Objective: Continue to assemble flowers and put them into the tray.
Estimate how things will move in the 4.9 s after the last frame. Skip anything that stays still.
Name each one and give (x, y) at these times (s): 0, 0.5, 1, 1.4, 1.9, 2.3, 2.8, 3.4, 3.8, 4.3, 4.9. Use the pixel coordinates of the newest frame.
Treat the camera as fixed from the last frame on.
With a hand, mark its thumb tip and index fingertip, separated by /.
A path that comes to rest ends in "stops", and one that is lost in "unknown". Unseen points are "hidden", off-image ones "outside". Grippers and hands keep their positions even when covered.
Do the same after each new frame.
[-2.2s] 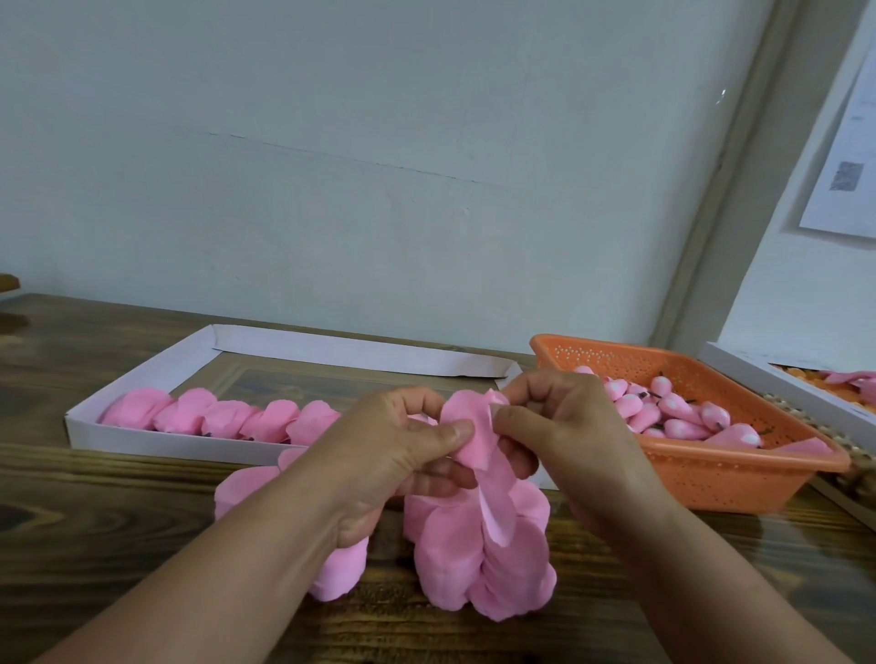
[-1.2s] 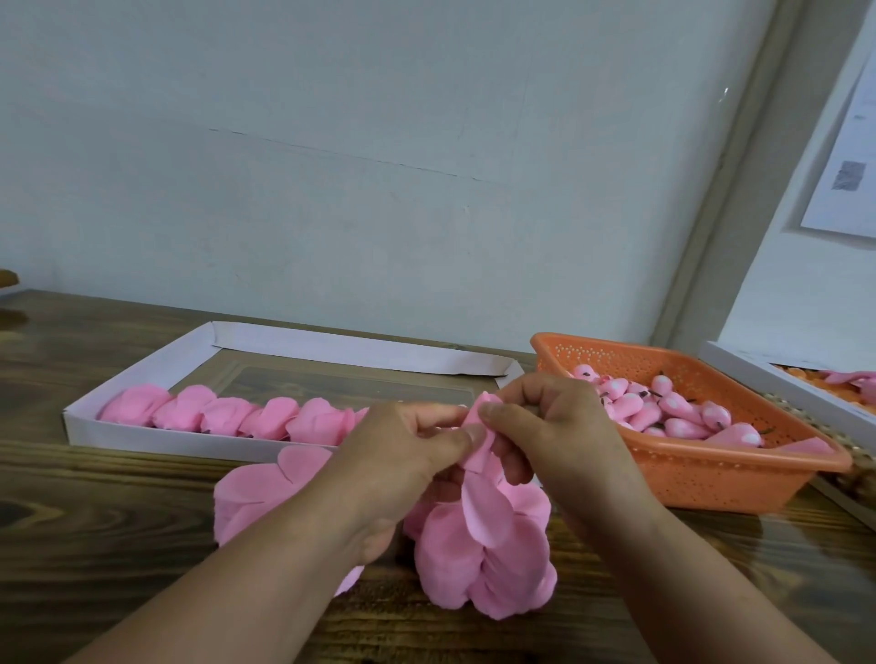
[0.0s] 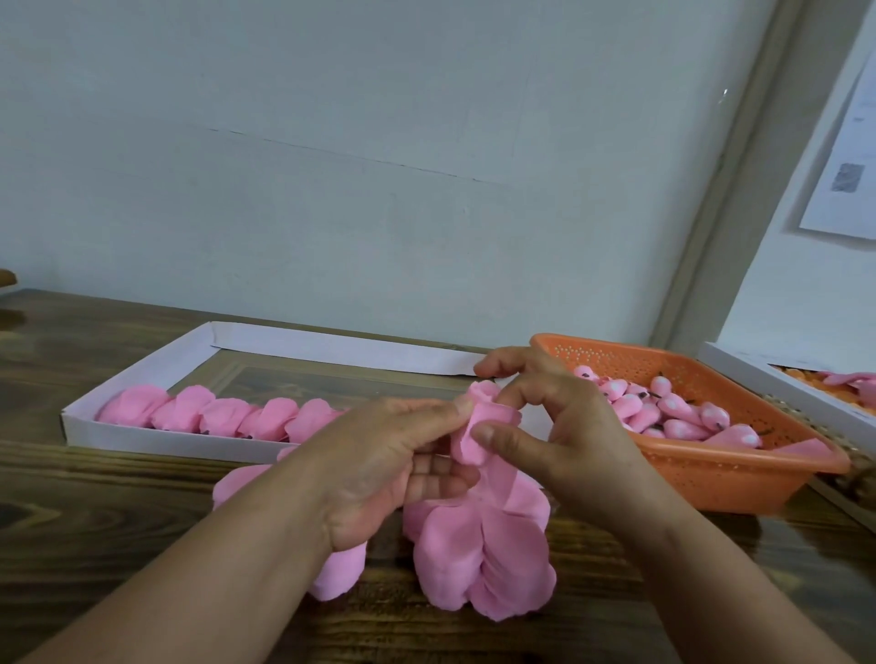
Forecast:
pink fabric flower bud with stem: (482, 424) (490, 431) (495, 429) (485, 415) (485, 429) (492, 456) (497, 436) (499, 421) (472, 385) (467, 394) (489, 398)
left hand: (489, 410)/(508, 429) (484, 438)/(517, 441) (479, 432)/(504, 444) (471, 421)/(497, 433) (482, 431)/(511, 443) (492, 445)/(511, 462) (477, 421)/(486, 437) (496, 428)/(490, 427) (460, 387)/(480, 382) (463, 399)/(481, 394) (478, 409)/(476, 401)
right hand: (471, 435)/(482, 436) (485, 423)/(497, 430) (538, 401)/(524, 377) (515, 409)/(521, 395) (496, 421)/(508, 417) (502, 436)/(483, 418) (503, 406)/(504, 406) (511, 398)/(500, 377) (484, 435)/(490, 365) (459, 429)/(461, 378) (482, 400)/(480, 410)

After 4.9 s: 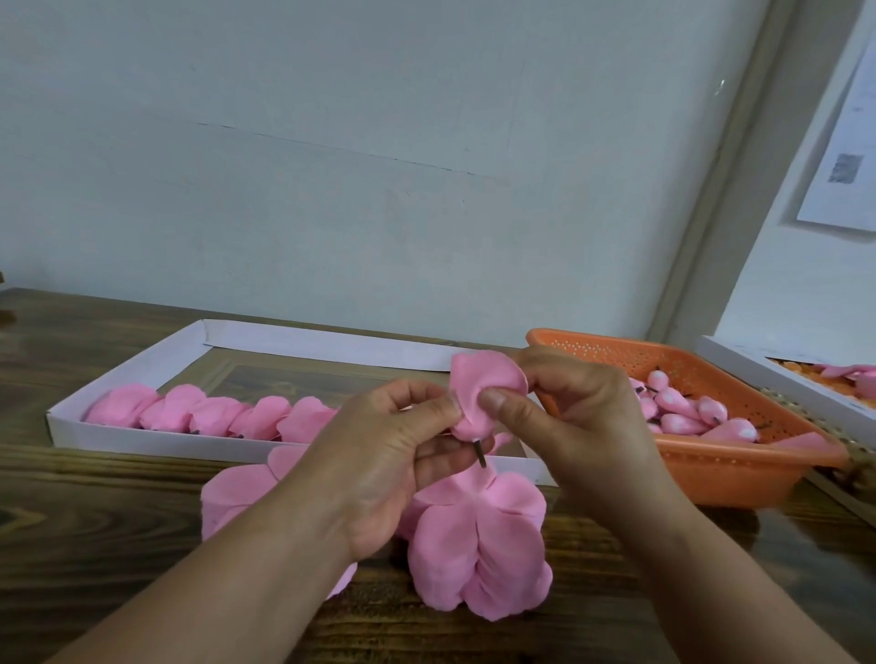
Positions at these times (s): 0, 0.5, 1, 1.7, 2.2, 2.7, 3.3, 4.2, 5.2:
pink fabric flower bud with stem: (483, 394) (487, 386) (477, 376) (473, 385) (478, 394) (483, 408) (488, 413) (475, 397) (474, 397)
left hand: (471, 405)/(470, 398) (478, 391)/(479, 397) (470, 388)/(482, 376) (472, 398)/(486, 384) (465, 398)/(492, 402) (488, 396)/(492, 418) (495, 405)/(500, 425) (470, 409)/(477, 389) (480, 411)/(475, 394)
right hand: (476, 397)/(473, 407) (479, 388)/(481, 386) (480, 388)/(488, 368) (463, 397)/(501, 380) (461, 436)/(491, 353) (482, 440)/(495, 376) (494, 471)/(507, 454) (487, 393)/(498, 419) (485, 410)/(492, 351)

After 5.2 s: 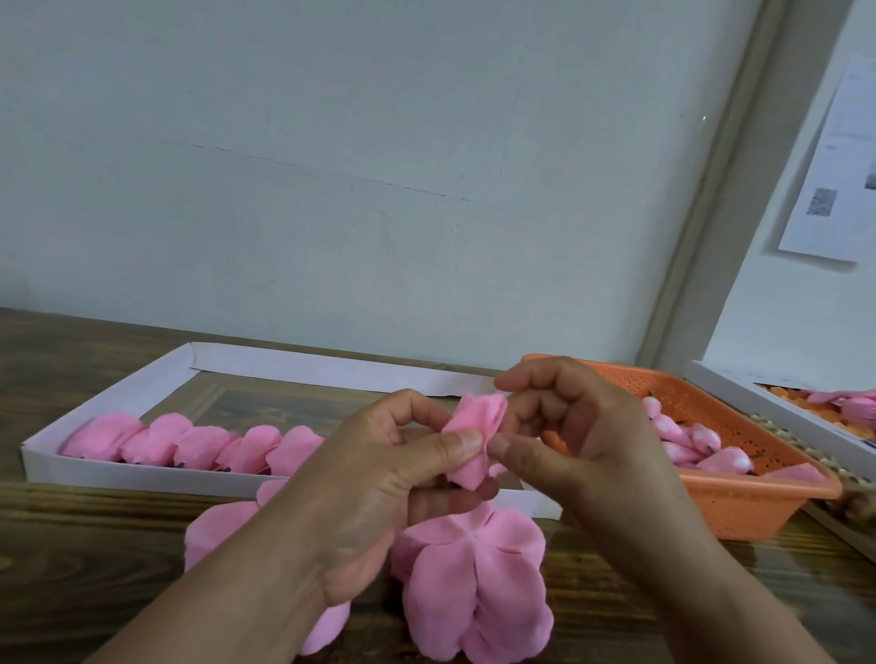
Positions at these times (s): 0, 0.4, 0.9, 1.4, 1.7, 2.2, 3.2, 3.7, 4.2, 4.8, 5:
pink fabric flower bud with stem: (474, 435) (491, 474) (497, 489) (499, 489) (534, 444) (533, 443) (528, 447) (533, 440) (529, 419) stops
pink five-lobed petal layer: (257, 527) (257, 527) (257, 527) (257, 527) (257, 527) (257, 527) (279, 515) (354, 434) (452, 444) (447, 453) (421, 456)
pink five-lobed petal layer: hidden hidden hidden hidden hidden hidden hidden hidden (453, 461) (457, 473) (434, 484)
left hand: (481, 453)/(474, 430) (508, 504)/(495, 477) (509, 522)/(502, 481) (508, 481)/(506, 480) (387, 413)/(386, 426) (328, 478)/(351, 471) (347, 446)/(348, 451) (370, 355)/(345, 385) (418, 397)/(431, 426) (433, 426)/(445, 438) (423, 419)/(432, 426)
right hand: (485, 448)/(492, 388) (498, 493)/(475, 456) (498, 498)/(491, 465) (507, 477)/(503, 464) (540, 433)/(542, 434) (537, 431)/(538, 424) (535, 435)/(536, 430) (547, 428)/(541, 429) (538, 407)/(541, 405) (539, 401)/(541, 406) (543, 399)/(541, 400)

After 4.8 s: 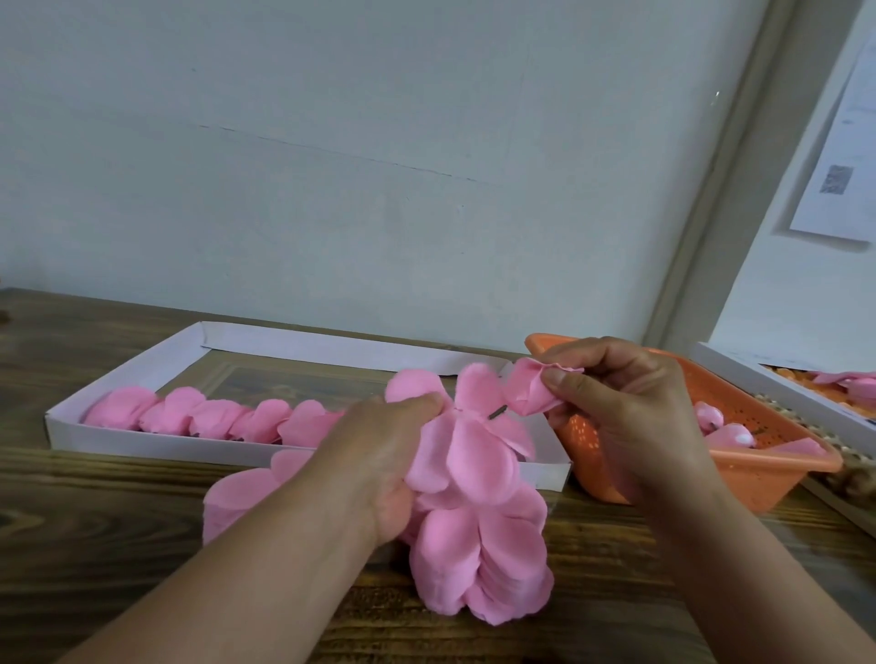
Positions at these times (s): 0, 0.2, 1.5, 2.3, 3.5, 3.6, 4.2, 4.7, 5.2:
pink fabric flower bud with stem: (532, 386) (536, 384) (549, 381) (509, 406) (524, 393) (529, 390) stops
pink five-lobed petal layer: (453, 413) (428, 417) (454, 431) (466, 426) (465, 431) (454, 425) (442, 387) (464, 421) (449, 418)
pink five-lobed petal layer: (463, 441) (441, 451) (471, 493) (481, 520) stops
left hand: (439, 398)/(450, 409) (429, 391)/(438, 398) (436, 378)/(440, 408) (458, 378)/(476, 398) (464, 406)/(465, 398) (457, 403)/(456, 392) (429, 366)/(458, 377) (429, 376)/(486, 397) (439, 346)/(425, 398)
right hand: (543, 373)/(545, 376) (546, 371)/(545, 369) (568, 370)/(564, 367) (517, 397)/(518, 393) (527, 385)/(531, 382) (533, 379)/(539, 378) (535, 378)/(533, 369) (533, 378)/(537, 375) (534, 379)/(541, 375)

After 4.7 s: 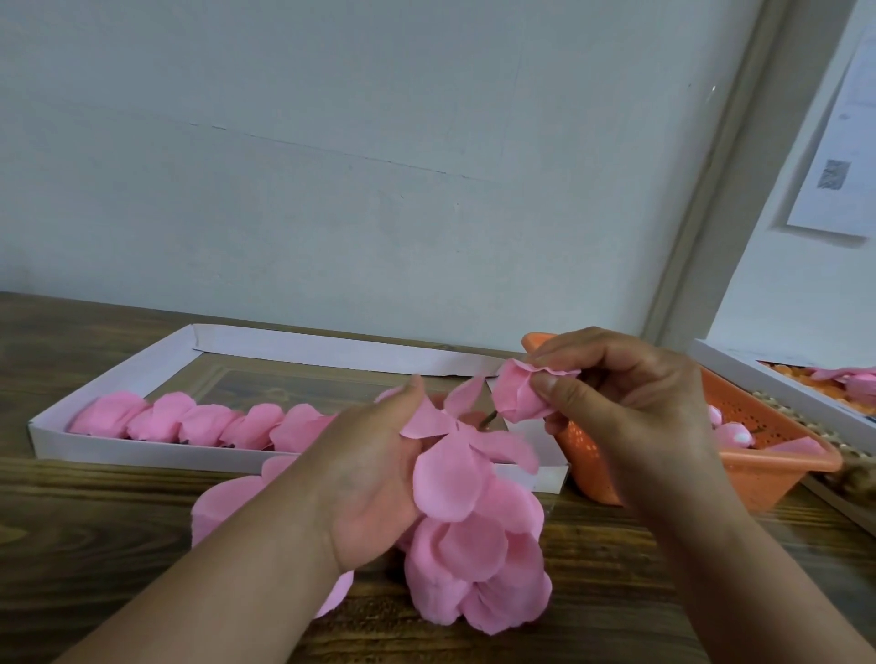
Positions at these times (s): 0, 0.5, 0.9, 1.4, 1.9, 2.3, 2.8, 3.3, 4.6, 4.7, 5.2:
pink fabric flower bud with stem: (521, 390) (522, 390) (524, 388) (519, 392) (516, 395) (505, 410) (479, 429) (471, 438) stops
pink five-lobed petal layer: (456, 433) (433, 433) (449, 424) (452, 461) (458, 464) (466, 456) (466, 461) (456, 463) (454, 455) (453, 455) (452, 462)
left hand: (423, 380)/(481, 400) (431, 350)/(419, 402) (427, 361)/(455, 353) (450, 419)/(474, 418) (440, 420)/(467, 424) (429, 399)/(468, 416) (428, 396)/(469, 408) (467, 435)/(473, 425) (457, 389)/(485, 415) (461, 391)/(489, 418) (482, 401)/(489, 425)
right hand: (529, 382)/(533, 380) (530, 383)/(537, 380) (539, 378)/(541, 374) (527, 383)/(531, 378) (519, 386)/(528, 380) (509, 403)/(511, 398) (486, 425)/(481, 423) (483, 434)/(469, 433) (481, 439)/(457, 443) (481, 440)/(463, 443) (478, 434)/(479, 428)

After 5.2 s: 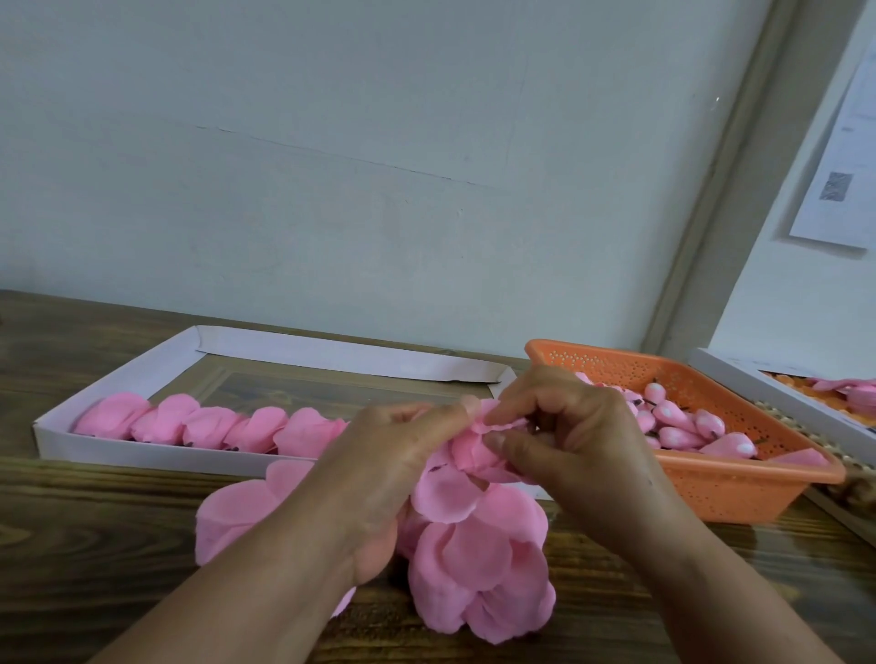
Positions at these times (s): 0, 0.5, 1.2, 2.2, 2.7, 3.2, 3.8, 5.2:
pink fabric flower bud with stem: (474, 446) (480, 446) (484, 438) (480, 454) (478, 476) (485, 476) (501, 456) (483, 463)
pink five-lobed petal layer: (458, 470) (463, 470) (461, 469) (457, 474) (471, 511) (485, 525) (490, 500) (469, 510)
left hand: (489, 409)/(494, 432) (487, 448)/(494, 427) (486, 462)/(483, 450) (461, 433)/(470, 466) (454, 444)/(485, 472) (478, 463)/(494, 428) (499, 457)/(511, 459) (469, 470)/(481, 480)
right hand: (483, 441)/(486, 435) (481, 435)/(485, 430) (477, 448)/(471, 434) (502, 458)/(475, 457) (469, 475)/(441, 442) (471, 478)/(448, 468) (500, 443)/(508, 432) (524, 499)/(468, 439)

